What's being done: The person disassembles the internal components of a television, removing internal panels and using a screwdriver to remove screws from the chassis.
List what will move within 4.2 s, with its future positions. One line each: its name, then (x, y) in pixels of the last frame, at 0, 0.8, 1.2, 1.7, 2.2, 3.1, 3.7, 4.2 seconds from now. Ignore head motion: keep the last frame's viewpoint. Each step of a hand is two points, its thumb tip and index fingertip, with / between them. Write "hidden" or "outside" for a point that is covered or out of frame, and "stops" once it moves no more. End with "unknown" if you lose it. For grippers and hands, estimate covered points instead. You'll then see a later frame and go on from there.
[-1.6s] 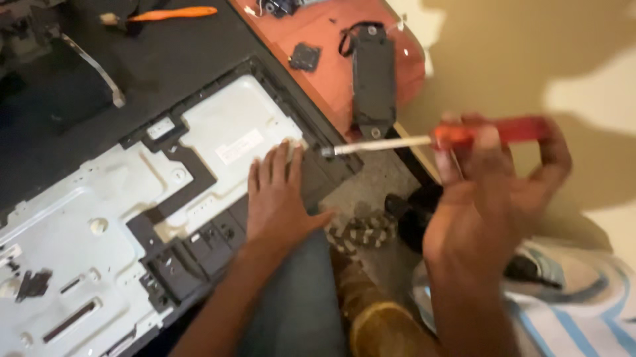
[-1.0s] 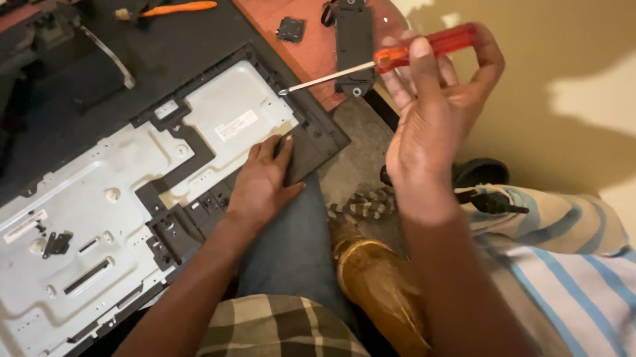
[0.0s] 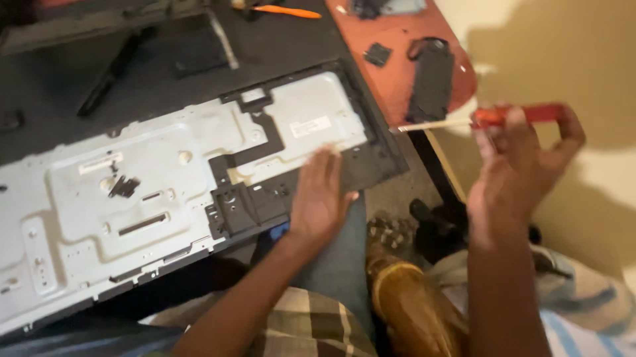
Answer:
red-handled screwdriver: (482, 119) (344, 164) (337, 170) (209, 161) (272, 146) (191, 149) (159, 164) (159, 164)
small black screw: (394, 130) (286, 199) (284, 202) (165, 210) hidden hidden hidden hidden
left hand: (359, 197)/(338, 153) (350, 256)/(333, 203) (278, 301)/(287, 276) (179, 217)/(178, 202) (220, 239)/(184, 197) (179, 224)/(163, 200) (253, 251)/(231, 185) (258, 254)/(243, 198)
right hand: (518, 116)/(556, 111) (372, 166)/(421, 136) (360, 155)/(390, 137) (223, 148)/(260, 107) (285, 136)/(324, 113) (189, 134)/(217, 106) (371, 185)/(375, 151) (362, 207)/(357, 162)

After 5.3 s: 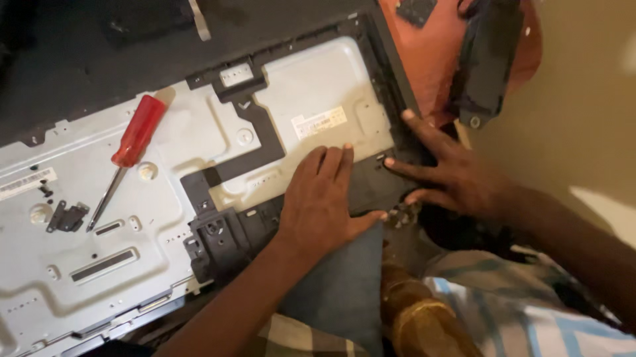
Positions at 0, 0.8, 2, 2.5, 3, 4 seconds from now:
left hand: (379, 218)/(345, 145) (375, 182)/(347, 150) (314, 242)/(288, 179) (318, 240)/(318, 183) (324, 242)/(321, 183) (329, 235)/(299, 168)
right hand: (407, 204)/(385, 163) (403, 163)/(418, 118) (409, 144)/(450, 134) (390, 170)/(454, 126) (385, 160)/(449, 124) (401, 162)/(441, 141)

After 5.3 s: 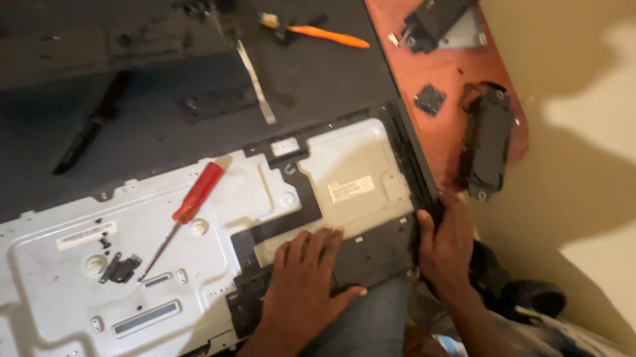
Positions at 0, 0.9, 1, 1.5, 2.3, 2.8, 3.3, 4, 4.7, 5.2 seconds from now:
red-handled screwdriver: (184, 214) (184, 214) (184, 214) (184, 214) (184, 214) (184, 214) (184, 214) (206, 202) (483, 231) (494, 289)
left hand: (365, 291)/(339, 228) (364, 290)/(340, 227) (363, 291)/(340, 226) (364, 288)/(340, 222) (364, 286)/(339, 221) (364, 287)/(339, 223) (306, 307)/(296, 274) (147, 314)/(133, 301) (187, 274)/(189, 267) (320, 254)/(334, 242)
right hand: (423, 211)/(443, 191) (421, 203)/(442, 180) (421, 204)/(442, 180) (432, 197)/(433, 196) (438, 192)/(427, 206) (441, 193)/(432, 216) (438, 183)/(455, 182) (221, 157)/(237, 139) (512, 230)/(530, 215) (530, 260)/(568, 225)

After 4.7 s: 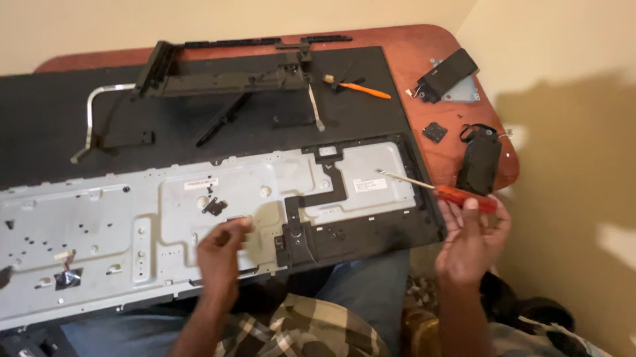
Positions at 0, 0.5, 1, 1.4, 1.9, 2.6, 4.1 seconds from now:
red-handled screwdriver: (442, 191) (429, 196) (422, 200) (413, 200) (407, 203) (403, 210) (380, 120)
small black screw: hidden (355, 194) (347, 194) (341, 193) (347, 195) (354, 210) (352, 134)
left hand: (246, 225)/(246, 225) (334, 193)/(344, 194) (337, 196)/(345, 197) (331, 194)/(341, 192) (336, 200)/(342, 191) (339, 229)/(321, 183) (327, 148)/(326, 148)
right hand: (472, 203)/(489, 199) (466, 200)/(493, 183) (454, 207)/(487, 187) (449, 207)/(472, 192) (439, 209)/(448, 201) (423, 209)/(441, 201) (386, 127)/(409, 99)

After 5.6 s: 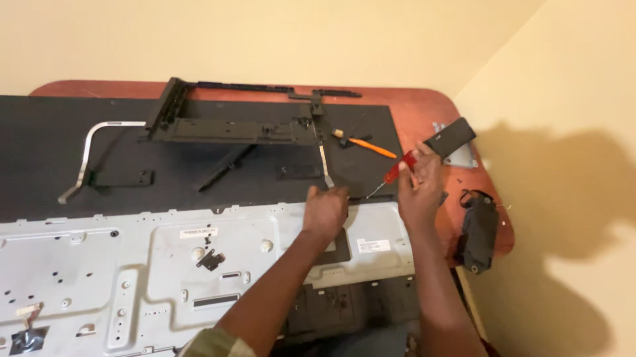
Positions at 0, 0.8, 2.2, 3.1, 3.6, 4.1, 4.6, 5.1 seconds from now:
red-handled screwdriver: (392, 176) (396, 176) (383, 161) (383, 168) (401, 234) (391, 244) (391, 245) (387, 248)
left hand: (342, 200)/(343, 194) (351, 202)/(346, 199) (318, 235)/(320, 238) (330, 244)/(328, 236) (327, 239)/(330, 236) (328, 245)/(329, 238) stops
right hand: (398, 160)/(416, 153) (386, 158)/(397, 159) (376, 153)/(391, 149) (382, 161)/(404, 147) (415, 235)/(450, 232) (409, 246)/(438, 243) (407, 247)/(439, 244) (404, 250)/(431, 249)

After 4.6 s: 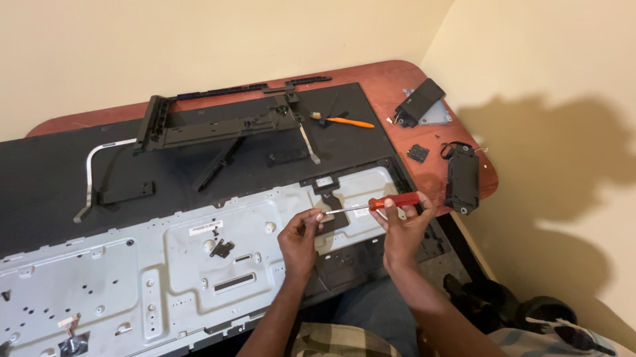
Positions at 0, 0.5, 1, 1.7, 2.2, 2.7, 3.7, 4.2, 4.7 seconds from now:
red-handled screwdriver: (375, 204) (371, 208) (372, 209) (360, 218) (362, 213) (372, 209) (408, 136) (402, 133) (399, 131)
small black screw: (324, 213) (322, 215) (322, 213) (314, 213) (317, 214) (325, 216) (387, 152) hidden hidden
left hand: (319, 216)/(320, 211) (319, 217)/(319, 211) (316, 215)/(317, 209) (309, 215)/(310, 210) (312, 217)/(312, 212) (321, 221)/(321, 215) (352, 245)/(342, 218) (353, 245)/(345, 223) (352, 244)/(344, 225)
right hand: (387, 201)/(416, 194) (385, 205)/(411, 200) (386, 207)/(408, 205) (373, 216)/(387, 217) (376, 210)/(395, 210) (387, 203)/(407, 200) (413, 133)/(439, 112) (399, 134)/(421, 112) (405, 116)/(415, 106)

